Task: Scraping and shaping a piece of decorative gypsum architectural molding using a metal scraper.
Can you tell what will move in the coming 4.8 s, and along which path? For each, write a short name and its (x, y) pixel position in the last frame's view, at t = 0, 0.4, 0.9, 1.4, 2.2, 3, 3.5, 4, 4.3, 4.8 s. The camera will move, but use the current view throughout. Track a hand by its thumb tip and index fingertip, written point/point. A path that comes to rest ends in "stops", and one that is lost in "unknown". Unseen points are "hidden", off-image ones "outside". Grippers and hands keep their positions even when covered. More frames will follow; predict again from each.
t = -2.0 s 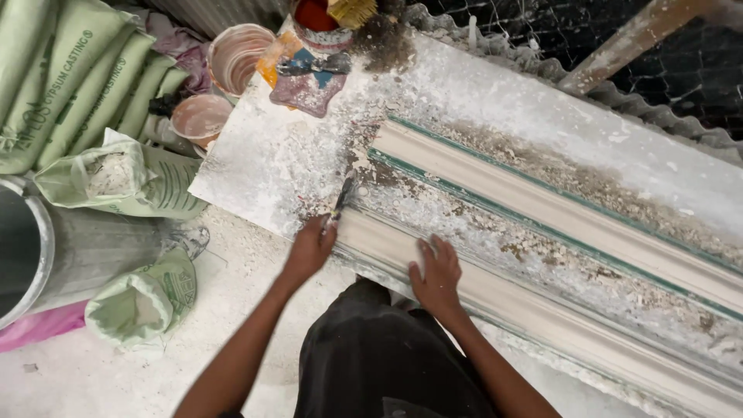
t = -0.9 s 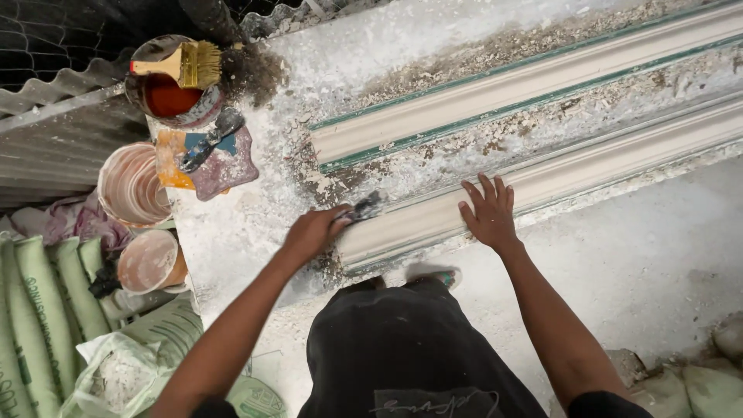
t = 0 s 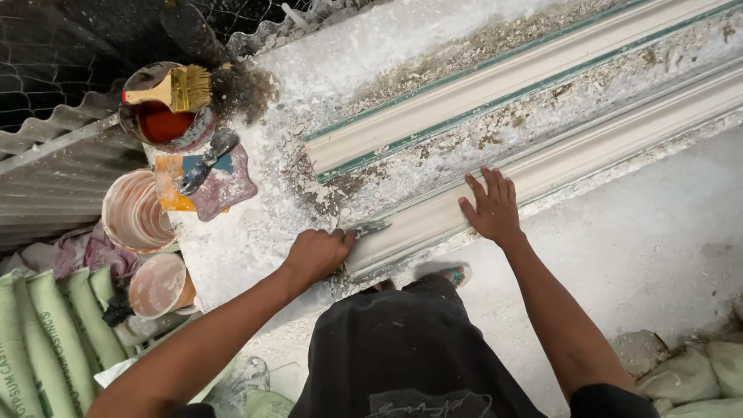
metal scraper with dark handle: (361, 231) (376, 222) (370, 225) (411, 207) (361, 212) (407, 195) (415, 193) (426, 200) (434, 195) (425, 202)
left hand: (337, 246)/(347, 234) (351, 236)/(362, 226) (344, 238)/(353, 228) (388, 219)/(393, 212) (353, 225)/(351, 219) (400, 210)/(396, 202) (407, 208)/(402, 201) (401, 215)/(413, 202) (405, 210)/(420, 197) (396, 217)/(410, 204)
right hand: (460, 201)/(468, 174) (459, 199)/(468, 176) (457, 198)/(466, 175) (457, 198)/(467, 174) (455, 197)/(465, 173) (455, 199)/(465, 177) (455, 199)/(465, 177) (456, 198)/(467, 173) (456, 201)/(467, 173) (492, 193)/(496, 164)

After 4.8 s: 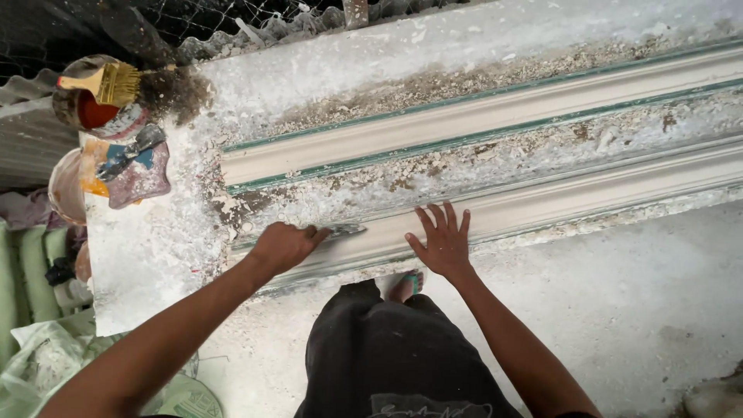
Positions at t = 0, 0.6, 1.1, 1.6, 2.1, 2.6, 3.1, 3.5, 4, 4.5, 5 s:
metal scraper with dark handle: (337, 231) (357, 230) (348, 229) (303, 227) (300, 226) (332, 216) (362, 222) (373, 225) (363, 229) (389, 218) (372, 228)
left hand: (302, 240)/(322, 230) (329, 238)/(343, 231) (318, 235)/(335, 229) (287, 237)/(290, 228) (286, 238)/(290, 227) (319, 226)/(323, 219) (339, 233)/(350, 221) (347, 229)/(352, 227) (335, 235)/(341, 231) (366, 222)/(368, 223) (347, 237)/(354, 231)
right hand: (408, 236)/(418, 208) (409, 236)/(418, 209) (409, 237)/(418, 209) (408, 234)/(417, 206) (409, 235)/(419, 208) (410, 236)/(420, 207) (429, 232)/(437, 204) (440, 226)/(450, 204) stops

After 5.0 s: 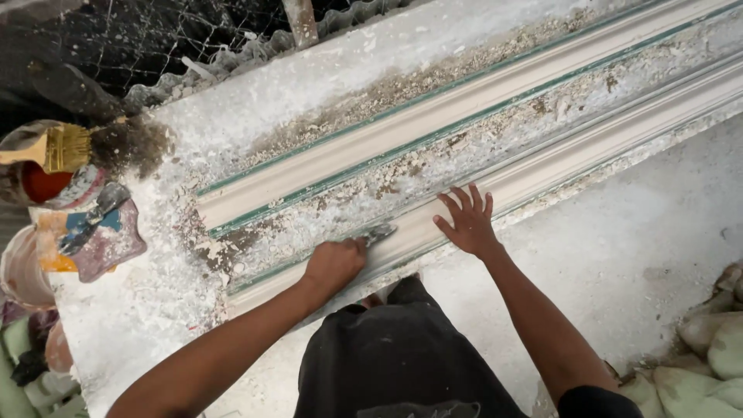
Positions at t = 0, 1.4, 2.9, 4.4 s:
metal scraper with dark handle: (373, 237) (383, 216) (406, 206) (391, 235)
left hand: (350, 251)/(355, 243) (371, 230)/(370, 224) (397, 222)/(389, 220) (361, 256)/(376, 236)
right hand: (434, 220)/(439, 196) (434, 220)/(440, 197) (431, 223)/(437, 198) (481, 204)/(486, 173)

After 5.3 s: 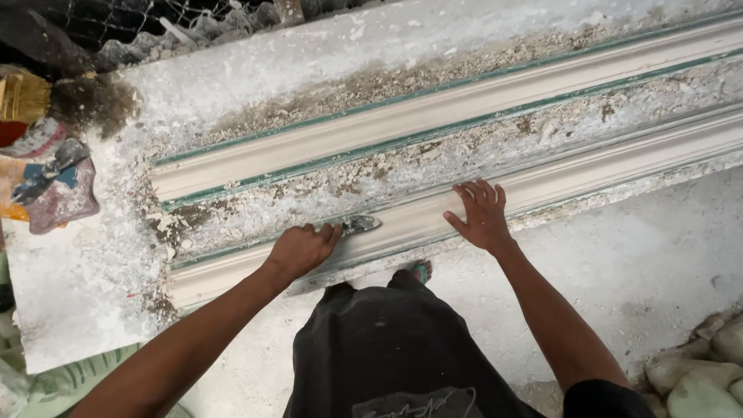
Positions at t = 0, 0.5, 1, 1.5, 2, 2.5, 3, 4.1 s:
metal scraper with dark handle: (352, 226) (380, 218) (383, 215) (430, 203) (417, 209) (397, 204) (447, 185) (460, 201)
left hand: (318, 238)/(336, 223) (349, 226)/(357, 222) (351, 223)/(356, 222) (403, 209)/(410, 210) (387, 216)/(387, 220) (387, 216)/(383, 207) (441, 197)/(432, 188) (432, 213)/(446, 203)
right hand: (445, 216)/(455, 187) (445, 217)/(454, 189) (446, 215)/(456, 186) (446, 217)/(466, 181) (482, 207)/(497, 177) (489, 202)/(494, 180) (489, 201)/(494, 179) (489, 207)/(506, 179)

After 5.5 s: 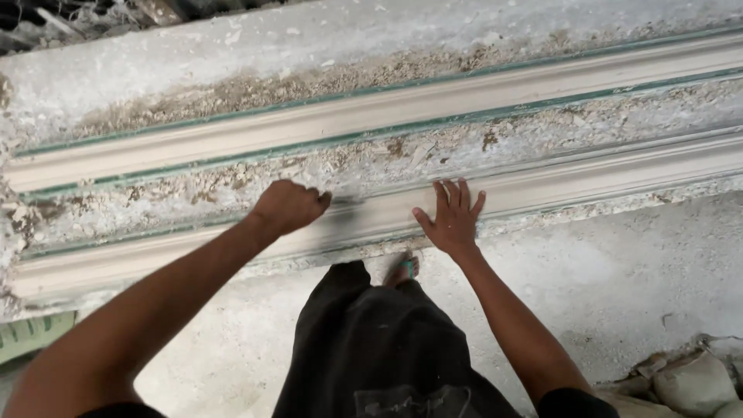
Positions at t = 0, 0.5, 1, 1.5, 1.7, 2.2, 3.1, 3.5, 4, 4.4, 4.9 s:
metal scraper with dark handle: (338, 202) (347, 210) (364, 207) (238, 213) (291, 208) (221, 217) (365, 199) (348, 197) (344, 215) (364, 210) (374, 206)
left hand: (305, 201)/(319, 200) (314, 216)/(333, 211) (333, 209)/(349, 208) (218, 224)/(222, 211) (276, 215)/(279, 205) (200, 228)/(205, 217) (341, 207)/(347, 198) (331, 207)/(332, 195) (306, 230)/(325, 214) (331, 221)/(350, 209) (340, 212)/(354, 206)
right hand: (414, 210)/(436, 182) (420, 212)/(438, 184) (418, 213)/(437, 185) (419, 214)/(437, 187) (420, 215)/(437, 187) (420, 216)/(437, 190) (417, 216)/(435, 189) (418, 216)/(440, 187) (464, 207)/(474, 180) (467, 204)/(477, 179) (469, 202)/(480, 178)

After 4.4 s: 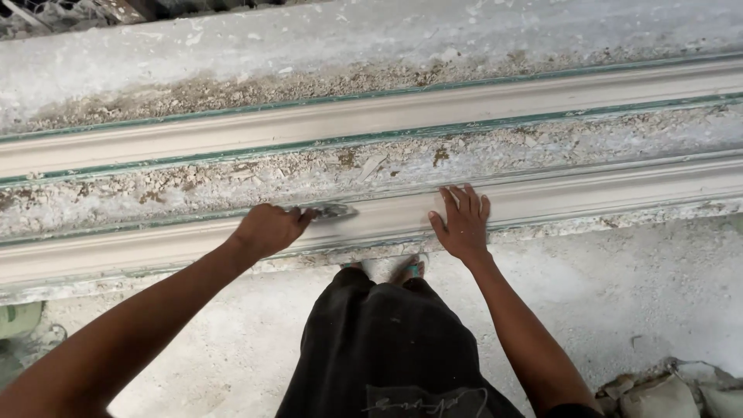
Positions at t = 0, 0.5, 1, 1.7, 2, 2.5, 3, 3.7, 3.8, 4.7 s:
metal scraper with dark handle: (324, 212) (334, 209) (372, 207) (382, 205) (396, 202) (373, 195) (269, 204) (348, 193) (390, 187) (390, 182)
left hand: (288, 221)/(310, 211) (299, 212)/(315, 207) (342, 207)/(355, 204) (350, 207)/(358, 209) (369, 205)/(369, 208) (358, 208)/(359, 196) (252, 213)/(254, 202) (335, 203)/(332, 195) (374, 200)/(373, 189) (364, 188)/(377, 182)
right hand: (430, 213)/(441, 189) (432, 212)/(444, 188) (432, 217)/(444, 191) (431, 217)/(444, 193) (430, 218)/(443, 192) (431, 215)/(443, 191) (431, 218)/(441, 192) (447, 216)/(454, 193) (473, 207)/(488, 187) (516, 194)/(546, 187)

